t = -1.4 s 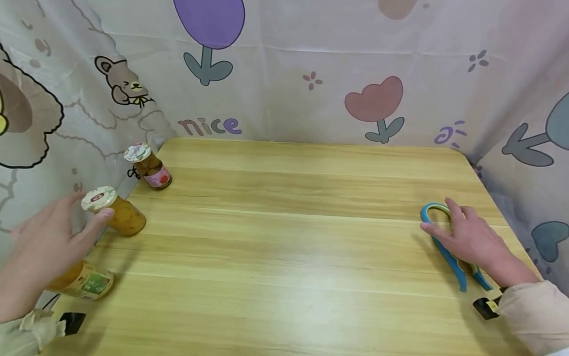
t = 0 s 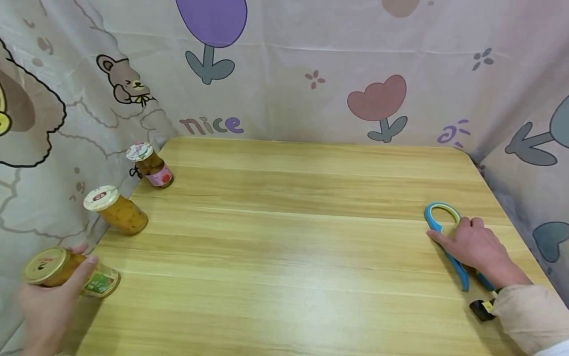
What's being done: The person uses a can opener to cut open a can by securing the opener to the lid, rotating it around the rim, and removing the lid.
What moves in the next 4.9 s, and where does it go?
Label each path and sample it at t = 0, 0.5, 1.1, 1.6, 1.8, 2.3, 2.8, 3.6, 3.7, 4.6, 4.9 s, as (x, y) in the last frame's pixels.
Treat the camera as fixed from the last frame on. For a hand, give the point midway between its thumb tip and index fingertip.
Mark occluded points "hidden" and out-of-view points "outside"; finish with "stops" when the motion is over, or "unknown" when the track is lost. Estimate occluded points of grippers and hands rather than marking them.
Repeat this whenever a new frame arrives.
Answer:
glass fruit jar with green label: (80, 275) (86, 272) (135, 252) (184, 234) (203, 226) (251, 213) (293, 206) (353, 203) (359, 203) (383, 199) (389, 198)
gold metal jar lid: (46, 265) (53, 262) (112, 241) (168, 221) (191, 213) (244, 199) (290, 189) (356, 187) (361, 186) (388, 183) (394, 183)
blue and green jar opener: (455, 241) (455, 241) (455, 241) (455, 241) (455, 241) (457, 239) (452, 238) (465, 230) (464, 229) (470, 230) (471, 227)
left hand: (74, 254) (82, 254) (134, 240) (185, 224) (205, 218) (256, 208) (299, 198) (363, 198) (369, 198) (394, 195) (401, 194)
right hand: (447, 233) (445, 238) (445, 236) (447, 231) (446, 229) (446, 228) (440, 225) (456, 215) (455, 215) (455, 221) (459, 216)

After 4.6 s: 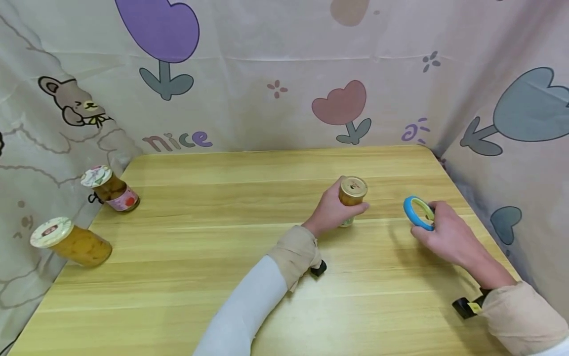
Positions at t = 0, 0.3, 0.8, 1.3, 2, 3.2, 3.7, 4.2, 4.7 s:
glass fruit jar with green label: (350, 202) (356, 201) (368, 199) stops
gold metal jar lid: (354, 186) (360, 185) (373, 183) stops
blue and green jar opener: (433, 224) (434, 222) (432, 218) (417, 198) (402, 193) (400, 192) stops
left hand: (361, 197) (367, 195) (379, 193) (381, 193) (377, 188) stops
right hand: (419, 217) (422, 211) (418, 205) (395, 194) (372, 189) (371, 192) stops

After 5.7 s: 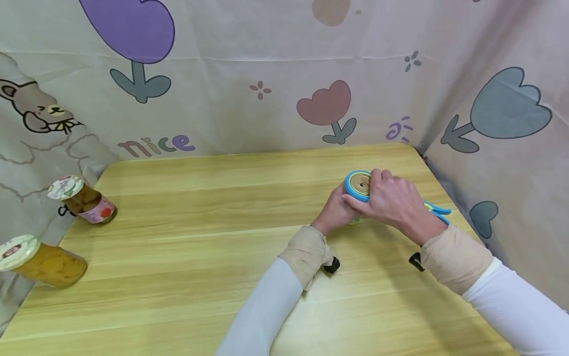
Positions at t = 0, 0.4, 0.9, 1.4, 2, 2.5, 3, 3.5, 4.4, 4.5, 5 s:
gold metal jar lid: (360, 184) (361, 184) (360, 186) (361, 189) (363, 188) (370, 180) (399, 182) (399, 199) (389, 228) stops
blue and green jar opener: (386, 195) (387, 195) (387, 194) (386, 192) (386, 187) (391, 183) (405, 191) (415, 207) (409, 237) (410, 237) (406, 234)
left hand: (363, 193) (363, 193) (365, 198) (366, 203) stops
right hand: (358, 196) (359, 197) (360, 200) (358, 200) (358, 197) (363, 189) (384, 190) (397, 209) (388, 236) stops

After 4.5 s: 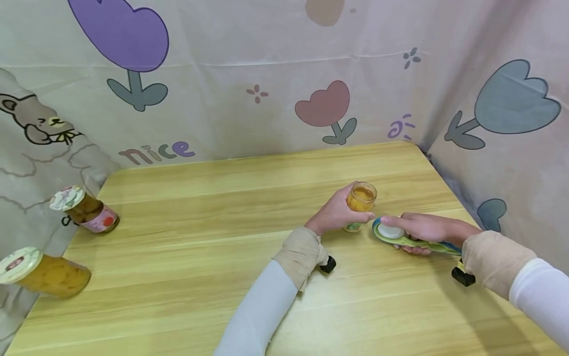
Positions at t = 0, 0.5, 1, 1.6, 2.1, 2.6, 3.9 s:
gold metal jar lid: (391, 230) (387, 231) (389, 231) (393, 235) (401, 236) (393, 236) (393, 236)
blue and green jar opener: (413, 238) (409, 236) (410, 235) (415, 240) (423, 243) (420, 244) (400, 267)
right hand: (390, 237) (387, 236) (390, 236) (396, 237) (407, 232) (403, 236) (381, 271)

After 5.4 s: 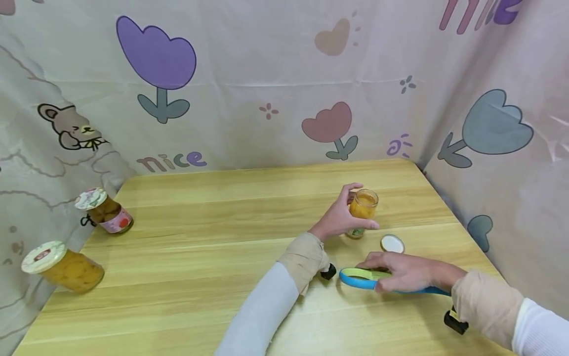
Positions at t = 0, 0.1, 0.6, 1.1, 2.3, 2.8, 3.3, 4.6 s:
blue and green jar opener: (384, 281) (383, 277) (378, 272) (377, 264) (368, 268) (370, 266) (371, 266) (371, 259)
yellow fruit jar with white lid: (65, 267) (65, 267) (65, 267) (65, 267) (65, 267) (65, 265) (71, 263) (139, 241)
left hand: (365, 203) (355, 195) (273, 172) (176, 168) (16, 236) (50, 248) (61, 247) (140, 227)
right hand: (361, 279) (361, 277) (362, 275) (364, 266) (355, 268) (356, 266) (357, 264) (358, 257)

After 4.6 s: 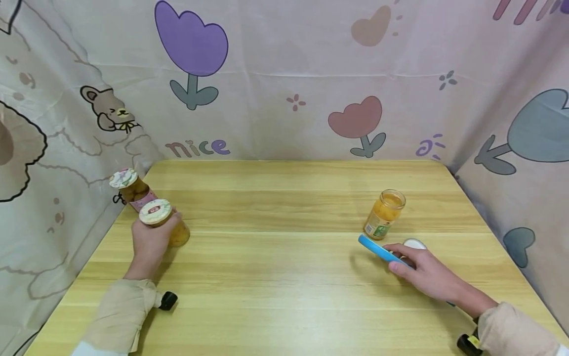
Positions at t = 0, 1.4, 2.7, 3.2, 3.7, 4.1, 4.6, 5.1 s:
blue and green jar opener: (396, 261) (393, 264) (396, 255) (395, 248) (387, 238) (375, 229) (368, 224) (365, 224)
yellow fruit jar with white lid: (165, 223) (238, 213) (309, 211) (332, 215) (341, 217) (344, 218) stops
left hand: (166, 210) (240, 203) (315, 205) (340, 212) (353, 215) stops
right hand: (382, 258) (381, 262) (383, 251) (381, 244) (374, 233) (364, 226) (357, 224) (353, 224)

